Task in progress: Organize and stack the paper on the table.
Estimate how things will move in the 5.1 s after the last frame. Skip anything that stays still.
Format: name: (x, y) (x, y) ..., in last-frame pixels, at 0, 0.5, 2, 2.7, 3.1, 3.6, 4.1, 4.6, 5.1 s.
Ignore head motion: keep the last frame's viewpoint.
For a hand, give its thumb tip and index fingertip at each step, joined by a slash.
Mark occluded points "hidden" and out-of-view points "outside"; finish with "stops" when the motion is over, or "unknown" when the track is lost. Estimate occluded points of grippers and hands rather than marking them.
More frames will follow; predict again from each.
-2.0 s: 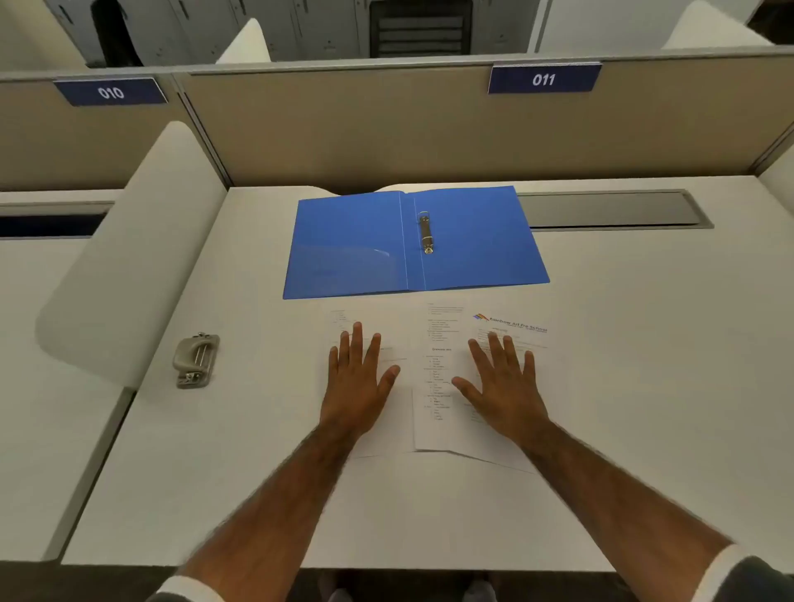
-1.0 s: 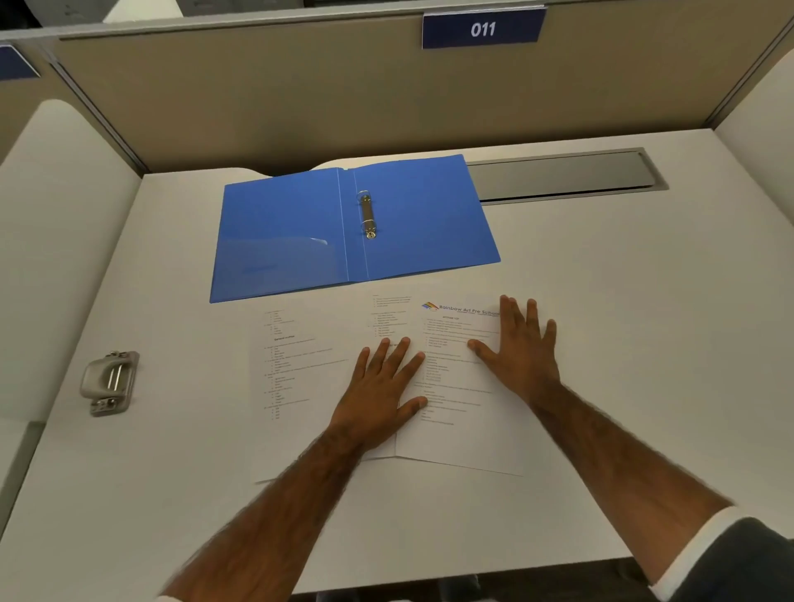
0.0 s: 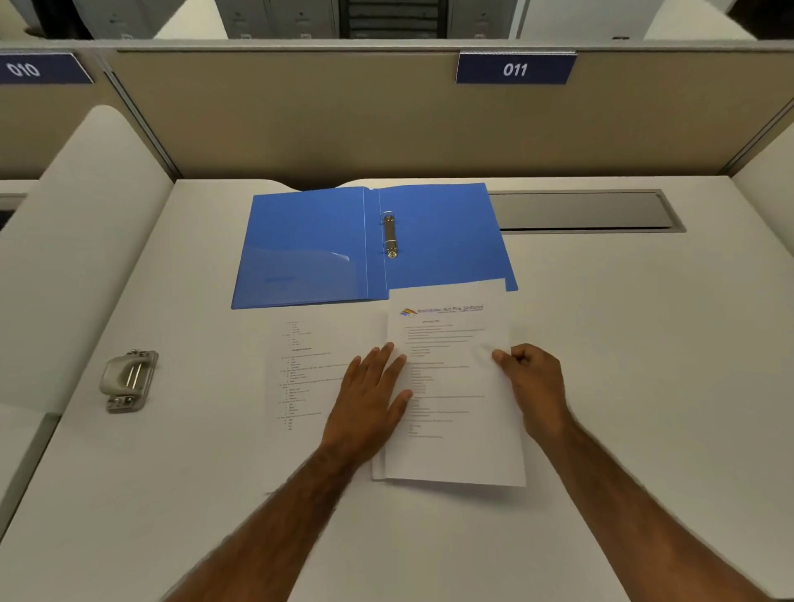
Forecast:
stack of printed paper sheets: (452, 382) (431, 385) (432, 386) (375, 382) (333, 388) (334, 390) (333, 393) (359, 335) (391, 335)
left hand: (410, 391)/(401, 352) (411, 400)/(404, 360) (415, 398)/(406, 360) (313, 367)/(309, 363) (282, 381)/(274, 377) (288, 387)/(274, 370) (290, 390)/(278, 373) (308, 331)/(315, 320) (357, 310)/(356, 297)
right hand: (495, 354)/(506, 372) (452, 360)/(466, 343) (465, 369)/(469, 374) (405, 362)/(408, 365) (363, 358)/(370, 370) (339, 385)/(367, 337) (358, 377)/(371, 363) (398, 341)/(393, 323) (423, 310)/(429, 290)

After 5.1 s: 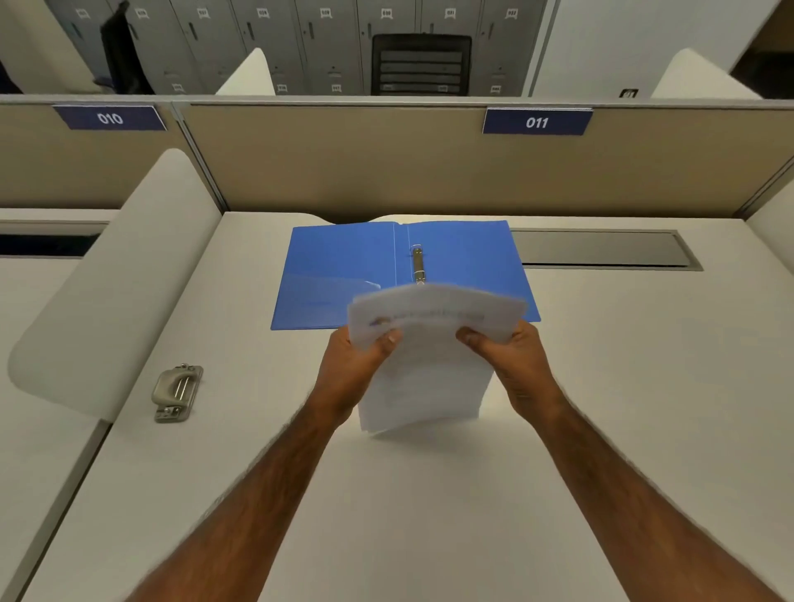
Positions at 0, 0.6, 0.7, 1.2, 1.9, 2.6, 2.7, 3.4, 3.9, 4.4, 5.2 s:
stack of printed paper sheets: (428, 356) (417, 282) (426, 282) (444, 319) (441, 355) (434, 371) (434, 370) (437, 369) (453, 353) (462, 315) (453, 341)
left hand: (401, 331)/(400, 319) (368, 287)/(359, 263) (372, 288)/(362, 264) (385, 333)/(382, 318) (381, 366)/(375, 356) (376, 371)/(372, 360) (372, 372)/(370, 362) (369, 341)/(374, 347) (419, 262)/(399, 212) (418, 316)/(423, 302) (418, 323)/(413, 307)
right hand: (460, 333)/(465, 315) (498, 346)/(499, 324) (488, 350)/(492, 319) (512, 343)/(517, 322) (506, 371)/(507, 359) (510, 374)/(506, 358) (513, 375)/(506, 363) (521, 376)/(522, 356) (484, 357)/(477, 350) (495, 339)/(497, 320) (492, 338)/(496, 319)

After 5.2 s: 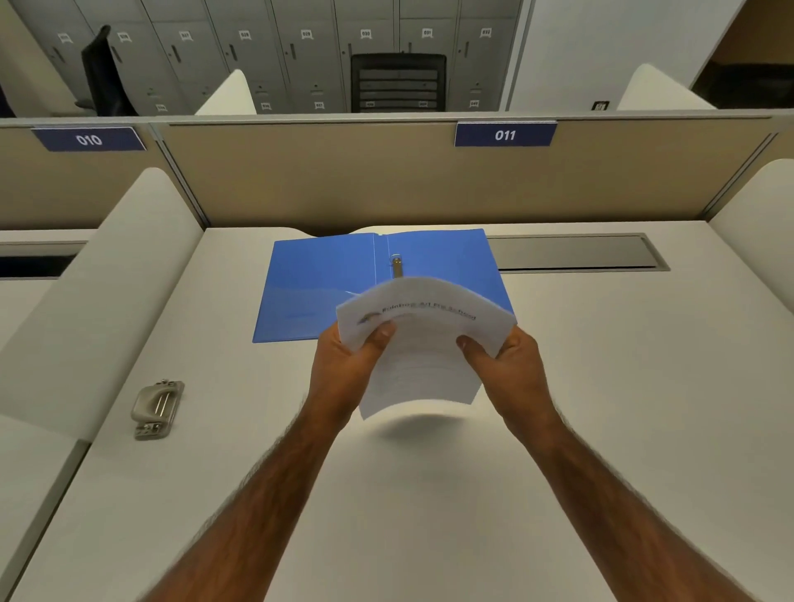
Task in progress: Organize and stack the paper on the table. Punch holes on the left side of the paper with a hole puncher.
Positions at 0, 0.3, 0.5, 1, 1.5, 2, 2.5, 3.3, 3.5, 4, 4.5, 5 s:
stack of printed paper sheets: (423, 344) (424, 354) (422, 367) (421, 406) (433, 416) (442, 417) (457, 409) (442, 417) (435, 416) (427, 414) stops
gray metal hole punch: (156, 408) (156, 408) (156, 408) (156, 408) (168, 391) (174, 406) (327, 401) (374, 406) stops
left hand: (389, 328)/(385, 313) (388, 340)/(384, 327) (395, 357)/(391, 345) (380, 363)/(375, 361) (176, 390)/(155, 383) (183, 393)/(176, 408) (324, 385)/(322, 390) (357, 390)/(353, 395) (361, 392)/(357, 397) stops
right hand: (460, 340)/(463, 321) (472, 351)/(467, 338) (461, 373)/(456, 355) (466, 399)/(458, 393) (477, 415)/(468, 408) (485, 418)/(476, 409) (500, 411)/(490, 398) (486, 415)/(477, 411) (479, 413)/(473, 411) (469, 405)/(463, 400) stops

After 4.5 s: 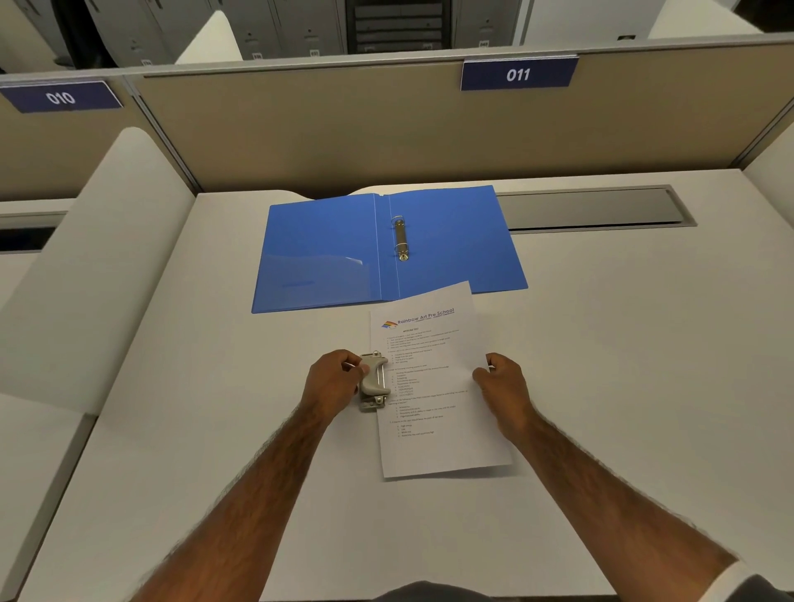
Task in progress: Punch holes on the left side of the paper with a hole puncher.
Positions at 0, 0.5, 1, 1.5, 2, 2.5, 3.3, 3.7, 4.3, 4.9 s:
stack of printed paper sheets: (433, 381) (433, 381) (433, 381) (434, 382) (434, 382) (435, 381) (434, 387) (434, 385) (466, 381) (462, 373)
left hand: (363, 365)/(359, 365) (364, 365)/(360, 366) (369, 360)/(363, 364) (368, 331)/(347, 324) (384, 326)/(356, 307) (389, 324)/(358, 307) (381, 327)/(360, 304) (376, 331)/(352, 320) (375, 368)/(367, 372) (365, 369)/(363, 370)
right hand: (477, 370)/(471, 368) (478, 370)/(473, 370) (479, 369)/(473, 367) (479, 372)/(473, 373) (480, 372)/(472, 371) (479, 371)/(474, 372) (477, 369)/(474, 372) (479, 371)/(475, 374) (506, 367)/(505, 370) (474, 368)/(486, 354)

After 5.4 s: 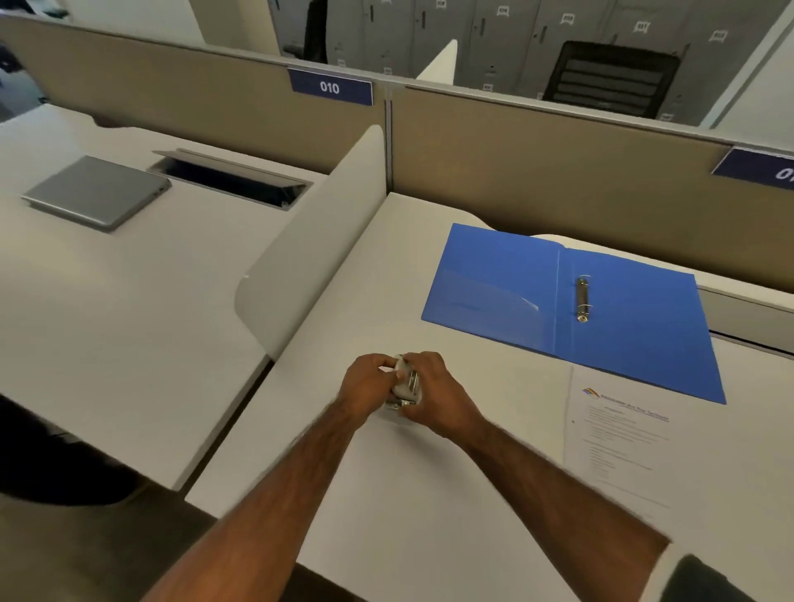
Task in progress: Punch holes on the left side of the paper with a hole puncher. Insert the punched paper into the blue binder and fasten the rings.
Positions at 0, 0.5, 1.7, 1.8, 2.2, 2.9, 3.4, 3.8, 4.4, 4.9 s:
stack of printed paper sheets: (630, 449) (630, 449) (630, 449) (630, 449) (635, 485) (650, 491) (702, 408) (680, 421) (682, 422) (722, 442)
gray metal hole punch: (404, 382) (351, 349) (361, 351) stops
left hand: (400, 376)/(406, 369) (345, 343)/(351, 339) (605, 511)/(604, 460) (609, 512)/(605, 459) (614, 512)/(609, 460) (615, 509)/(605, 452) (665, 403)/(658, 390) (669, 412)/(661, 393) (655, 407)/(649, 390) (616, 352)/(594, 328)
right hand: (394, 410)/(403, 362) (334, 369)/(350, 337) (697, 533)/(730, 534) (695, 532)/(727, 532) (705, 480)/(698, 508) (695, 485)/(692, 468) (765, 471)/(764, 440) (748, 461)/(755, 441) (744, 458)/(761, 441) (784, 481)/(792, 469)

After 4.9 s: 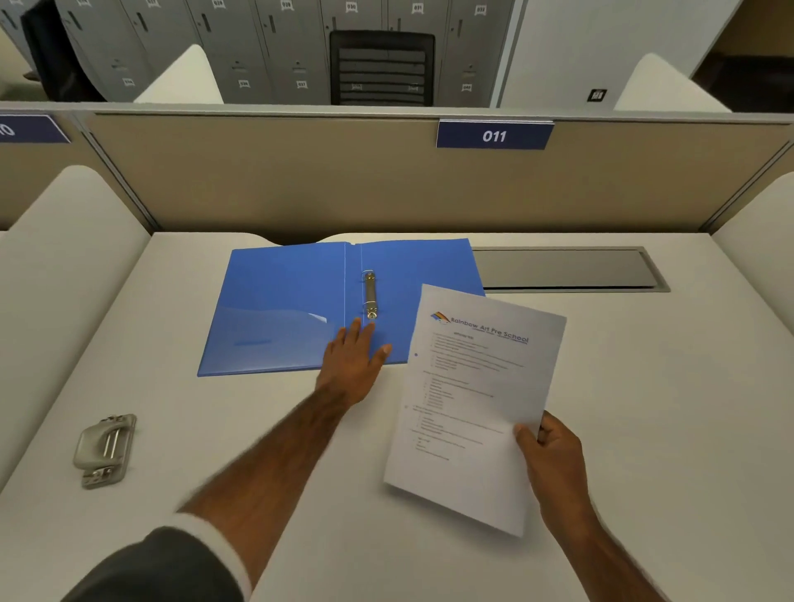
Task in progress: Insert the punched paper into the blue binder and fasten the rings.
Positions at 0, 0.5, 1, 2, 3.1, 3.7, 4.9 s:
stack of printed paper sheets: (476, 405) (498, 393) (479, 426) (474, 439) stops
blue ring binder: (354, 304) (359, 333) (373, 428) (376, 446) stops
left hand: (386, 346)/(371, 325) (405, 389)/(384, 351) (416, 514)/(397, 465) (385, 458)/(382, 461) (385, 454)/(385, 457) (387, 450)/(384, 456) (443, 523)/(450, 494)
right hand: (519, 426)/(516, 415) (539, 415)/(535, 400) (524, 436)/(514, 429) (516, 434)/(513, 428) (436, 456)/(434, 455) (407, 457)/(402, 443) (492, 459)/(525, 460)

